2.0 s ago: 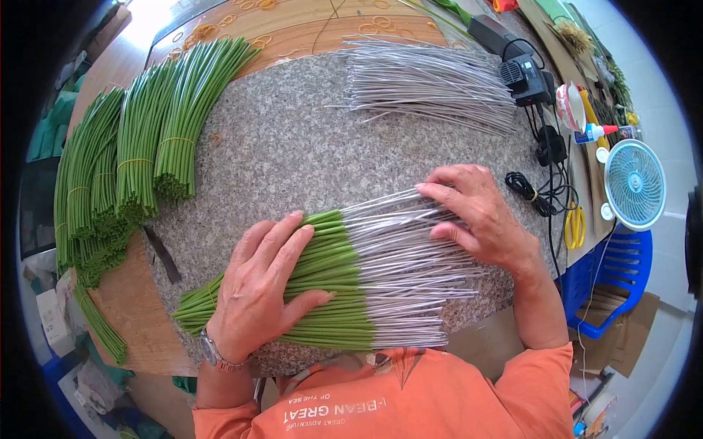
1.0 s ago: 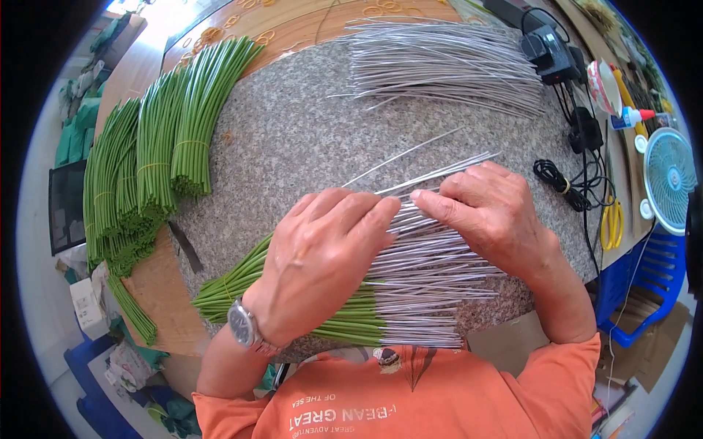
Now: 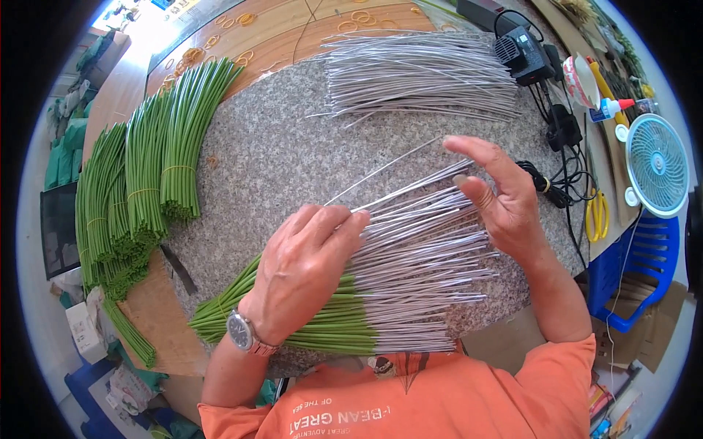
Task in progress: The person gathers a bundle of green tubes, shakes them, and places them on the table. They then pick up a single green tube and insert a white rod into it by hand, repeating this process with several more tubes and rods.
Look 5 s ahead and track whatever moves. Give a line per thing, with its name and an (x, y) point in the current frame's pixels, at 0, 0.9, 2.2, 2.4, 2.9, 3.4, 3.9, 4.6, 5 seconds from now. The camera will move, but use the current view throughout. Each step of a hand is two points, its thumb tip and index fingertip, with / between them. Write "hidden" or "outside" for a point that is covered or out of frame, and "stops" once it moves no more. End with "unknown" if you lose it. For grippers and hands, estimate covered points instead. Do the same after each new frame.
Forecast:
banded bundle of green tubes with white rods: (324, 307) (302, 288) (309, 294) (307, 296) (302, 297) (305, 295) (301, 298) (274, 290) (228, 250)
left hand: (346, 248)/(364, 216) (274, 344)/(238, 276) (283, 343)/(254, 265) (284, 344)/(257, 265) (284, 342)/(257, 266) (289, 335)/(264, 272) (288, 330)/(257, 274) (305, 346)/(317, 296) (326, 342)/(248, 260)
right hand: (456, 187)/(448, 144) (421, 187)/(412, 140) (503, 217)/(473, 142) (493, 277)/(477, 188) (477, 275)/(480, 182) (364, 294)/(328, 209) (395, 326)/(334, 262) (371, 269)/(324, 242) (368, 265)/(311, 203)

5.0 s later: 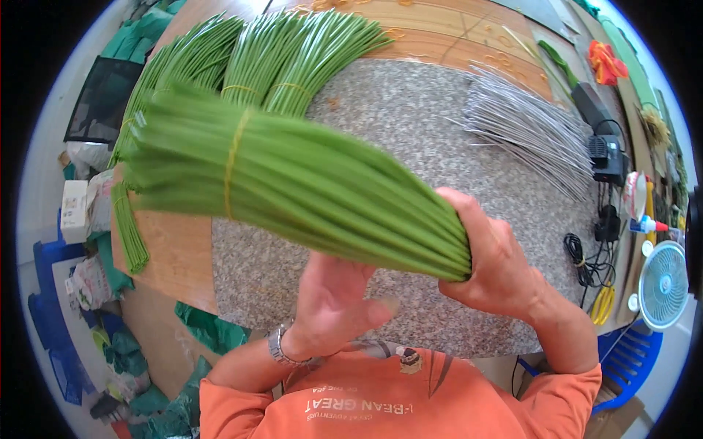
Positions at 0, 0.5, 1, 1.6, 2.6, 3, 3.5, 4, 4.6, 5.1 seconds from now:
banded bundle of green tubes with white rods: (319, 192) (442, 25) (216, 50) (241, 60) outside outside (347, 39) (330, 139) (335, 156) (356, 81)
left hand: (390, 318)/(352, 211) (532, 202)/(483, 73) (436, 192)/(362, 47) (455, 273)/outside (500, 236)/(405, 2) (579, 215)/(487, 13) unknown
right hand: (440, 265)/(432, 191) (421, 209)/(446, 104) (342, 194)/(370, 80) (349, 234)/(376, 99) (334, 211)/(405, 50) (392, 214)/(427, 126) (347, 218)/(405, 50) (330, 234)/(379, 28) (339, 228)/(374, 27) (365, 229)/(384, 67)

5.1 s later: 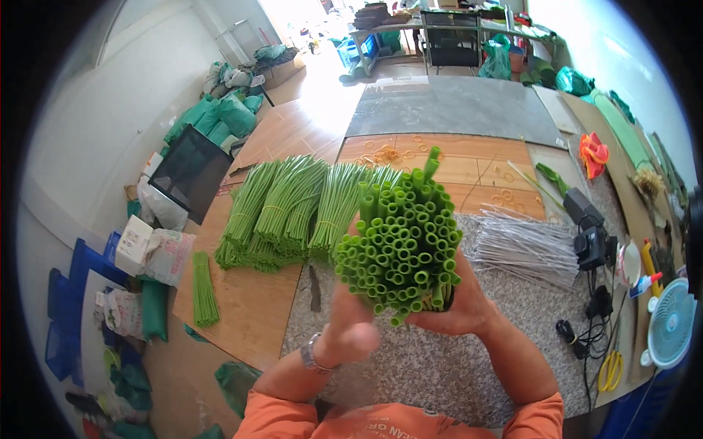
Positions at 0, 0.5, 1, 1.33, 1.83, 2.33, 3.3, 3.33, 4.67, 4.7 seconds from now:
banded bundle of green tubes with white rods: (401, 247) (437, 236) (404, 228) (401, 245) (384, 218) (380, 209) (388, 210) (388, 204) (374, 242) (375, 241)
left hand: (376, 338)/(358, 221) (460, 304)/(443, 235) (440, 282)/(418, 244) (426, 326)/(413, 251) (434, 263)/(410, 222) (424, 272)/(400, 232) (423, 270)/(394, 233) (426, 272)/(397, 234) (400, 347)/(482, 186) (399, 348)/(482, 187)
right hand: (402, 322)/(414, 236) (406, 311)/(415, 235) (397, 304)/(436, 241) (399, 308)/(416, 250) (396, 316)/(426, 236) (399, 305)/(412, 254) (401, 303)/(402, 264) (401, 302)/(402, 263) (399, 306)/(396, 273) (398, 307)/(396, 274)

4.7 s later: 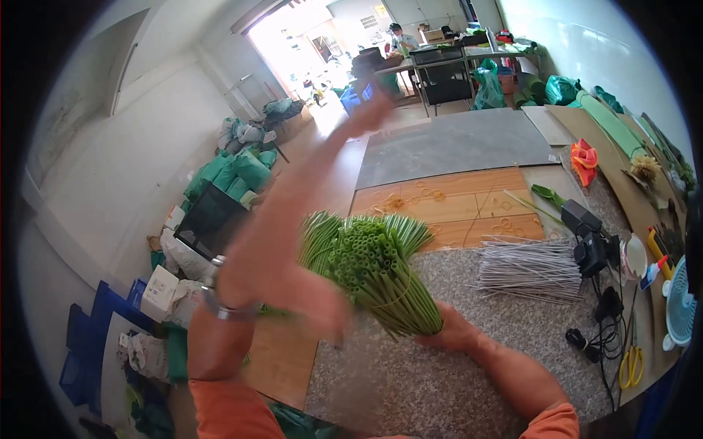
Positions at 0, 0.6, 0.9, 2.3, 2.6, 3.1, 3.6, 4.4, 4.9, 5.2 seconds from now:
banded bundle of green tubes with white rods: (387, 283) (409, 306) (387, 287) (437, 269) (389, 275) (414, 289) (414, 293) (430, 331) (426, 327) (424, 324)
left hand: (401, 365)/(453, 227) (396, 360)/(439, 238) (329, 339)/(299, 231) (452, 333)/(445, 314) (424, 328)/(415, 303) (396, 356)/(377, 262) (365, 392)/(442, 187) (406, 403)/(477, 247) (418, 407)/(483, 243) (423, 408)/(481, 258)
right hand: (413, 340)/(408, 311) (412, 346)/(410, 317) (416, 344)/(415, 313) (402, 319)/(421, 251) (394, 325)/(410, 259) (406, 339)/(419, 275) (399, 344)/(411, 271) (393, 347)/(404, 282) (397, 349)/(403, 283) (395, 352)/(399, 286)

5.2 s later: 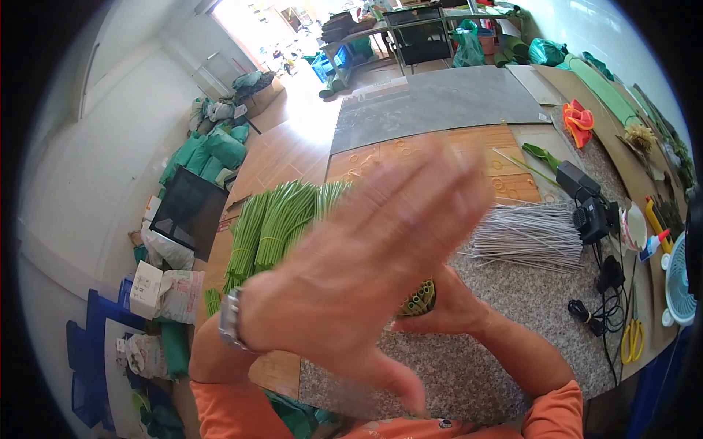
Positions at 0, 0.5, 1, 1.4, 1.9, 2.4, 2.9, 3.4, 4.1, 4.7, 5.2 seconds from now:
banded bundle of green tubes with white rods: (417, 299) (411, 278) (393, 278) (360, 275) (355, 299) (327, 313) (235, 335) (222, 320) (222, 314) stops
left hand: (426, 406)/(488, 226) (303, 336)/(246, 171) (443, 319)/(416, 265) (388, 286)/(379, 259) (322, 292)/(331, 271) (333, 314)/(338, 286) (244, 331)/(253, 319) (237, 317)/(230, 314) (239, 326)/(218, 300) (226, 330)/(214, 300) (258, 250)/(238, 245)
right hand: (388, 331)/(386, 257) (407, 329)/(406, 258) (411, 329)/(407, 273) (391, 321)/(394, 265) (392, 280)/(379, 268) (400, 286)/(381, 276) (365, 341)/(360, 317) (383, 338)/(376, 316) (386, 342)/(375, 318) (380, 348)/(369, 324) (374, 348)/(361, 324)

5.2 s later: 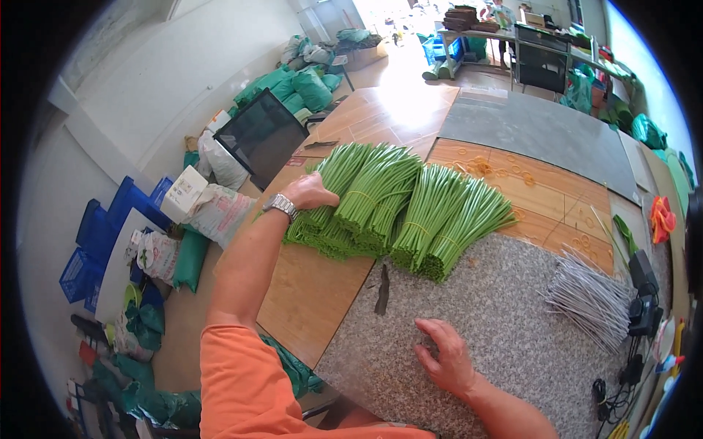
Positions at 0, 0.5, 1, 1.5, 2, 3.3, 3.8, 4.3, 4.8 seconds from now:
banded bundle of green tubes: (333, 184) (324, 177) (476, 345) (467, 336) (459, 349) (449, 344) (448, 342) (448, 342) (450, 337)
pile of white rods: (588, 296) (588, 296) (588, 296) (588, 296) (590, 303) (578, 318) (577, 313) (582, 311) (576, 314)
small bunch of white rods: hidden hidden hidden hidden hidden (534, 355) (540, 364) (540, 364) (529, 388)
left hand: (334, 201)/(312, 188) (295, 189)/(307, 193) (409, 376)/(432, 337) (426, 380)/(440, 313) (427, 372)/(446, 323) (437, 389)/(446, 334) (435, 387)/(442, 337) (444, 381)/(447, 338) (401, 356)/(407, 324)
right hand: (418, 349)/(418, 321) (413, 341)/(419, 309) (466, 363)/(468, 329) (545, 370)/(567, 340) (578, 329)/(596, 293) (552, 364)/(554, 359) (577, 329)/(575, 312) (571, 341)/(570, 328) (540, 397)/(538, 384)

